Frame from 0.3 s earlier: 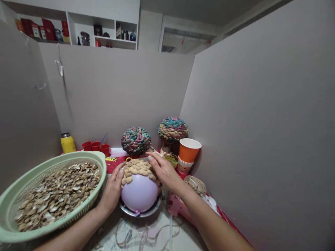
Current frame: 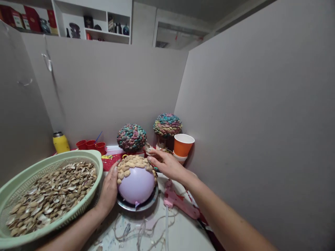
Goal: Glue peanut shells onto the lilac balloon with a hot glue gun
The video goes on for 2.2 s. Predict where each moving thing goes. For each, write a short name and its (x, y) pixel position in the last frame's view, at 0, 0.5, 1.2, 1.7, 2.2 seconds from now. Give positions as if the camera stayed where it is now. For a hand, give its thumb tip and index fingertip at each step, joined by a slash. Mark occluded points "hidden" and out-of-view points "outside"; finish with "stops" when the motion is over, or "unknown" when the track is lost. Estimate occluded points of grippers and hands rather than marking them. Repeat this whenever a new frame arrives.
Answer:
pink hot glue gun: (174, 197) (170, 198) (177, 190) (189, 181) (155, 176)
left hand: (116, 167)/(120, 162) (115, 168)/(119, 162) (116, 170)/(120, 163) (114, 170)/(118, 162) (114, 178)/(114, 161)
right hand: (148, 157)/(146, 156) (178, 204)/(179, 202) (181, 196)/(184, 195) (176, 182)/(176, 189) (151, 178)/(146, 185)

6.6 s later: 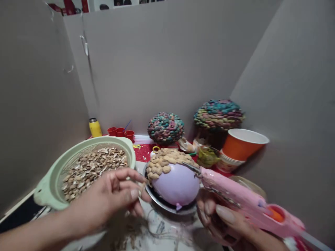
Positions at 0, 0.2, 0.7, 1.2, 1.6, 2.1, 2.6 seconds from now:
pink hot glue gun: (246, 204) (254, 203) (231, 194) (247, 187) (238, 183) (234, 182) (234, 180)
peanut shell: (143, 188) (185, 216) (180, 187) hidden hidden hidden (178, 161)
left hand: (145, 189)/(143, 183) (190, 219)/(179, 206) (181, 191)/(176, 181) unknown
right hand: (221, 210)/(209, 219) (216, 203)/(207, 212) (206, 193)/(196, 195) (220, 184)/(219, 202) (216, 181)/(210, 193) (212, 181)/(214, 199) (213, 179)/(216, 198)

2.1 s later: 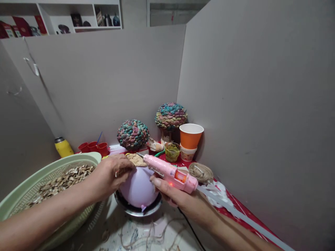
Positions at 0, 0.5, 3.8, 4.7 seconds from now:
right hand: (154, 179)/(160, 194) (154, 176)/(161, 192) (152, 174)/(150, 164) (153, 173)/(147, 163)

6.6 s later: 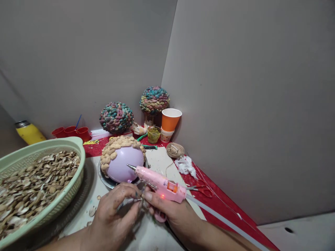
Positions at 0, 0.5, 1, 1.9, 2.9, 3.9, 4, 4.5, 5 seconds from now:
pink hot glue gun: (160, 186) (161, 186) (185, 191) (176, 203) (175, 202) (174, 202) stops
peanut shell: (141, 197) (142, 196) (134, 185) (131, 184) (131, 183) (129, 180) stops
left hand: (135, 201)/(140, 200) (136, 199)/(136, 196) (132, 185)/(122, 180) (128, 183)/(119, 178) (128, 183)/(119, 178) (127, 182)/(119, 178) (126, 182)/(118, 178) (126, 181)/(118, 176) (126, 179)/(118, 176)
right hand: (145, 192)/(145, 203) (145, 192)/(142, 198) (165, 199)/(155, 191) (161, 213)/(174, 208) (159, 213)/(174, 209) (159, 212)/(175, 208) stops

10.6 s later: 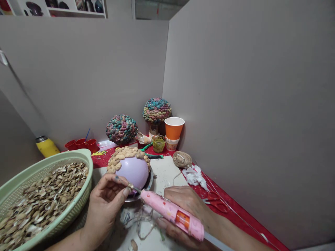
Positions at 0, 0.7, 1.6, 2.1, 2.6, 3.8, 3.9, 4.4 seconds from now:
lilac balloon partly covered with shells: (129, 168) (129, 168) (129, 168) (129, 173) (131, 174) (132, 174) (132, 175) (129, 175)
pink hot glue gun: (171, 214) (178, 196) (165, 184) (165, 184) (165, 184) (165, 184) (165, 184) hidden
peanut shell: (130, 187) (129, 187) (96, 173) (109, 169) hidden hidden hidden hidden
left hand: (128, 187)/(121, 184) (127, 187)/(120, 184) (93, 175)/(83, 174) (110, 172)/(110, 172) (117, 167)/(123, 171) (121, 167)/(125, 172) (121, 168)/(126, 173) (113, 153)/(114, 151)
right hand: (157, 218)/(174, 218) (163, 197)/(177, 202) (161, 169)/(161, 165) (131, 149)/(127, 146) (133, 151)/(127, 149) stops

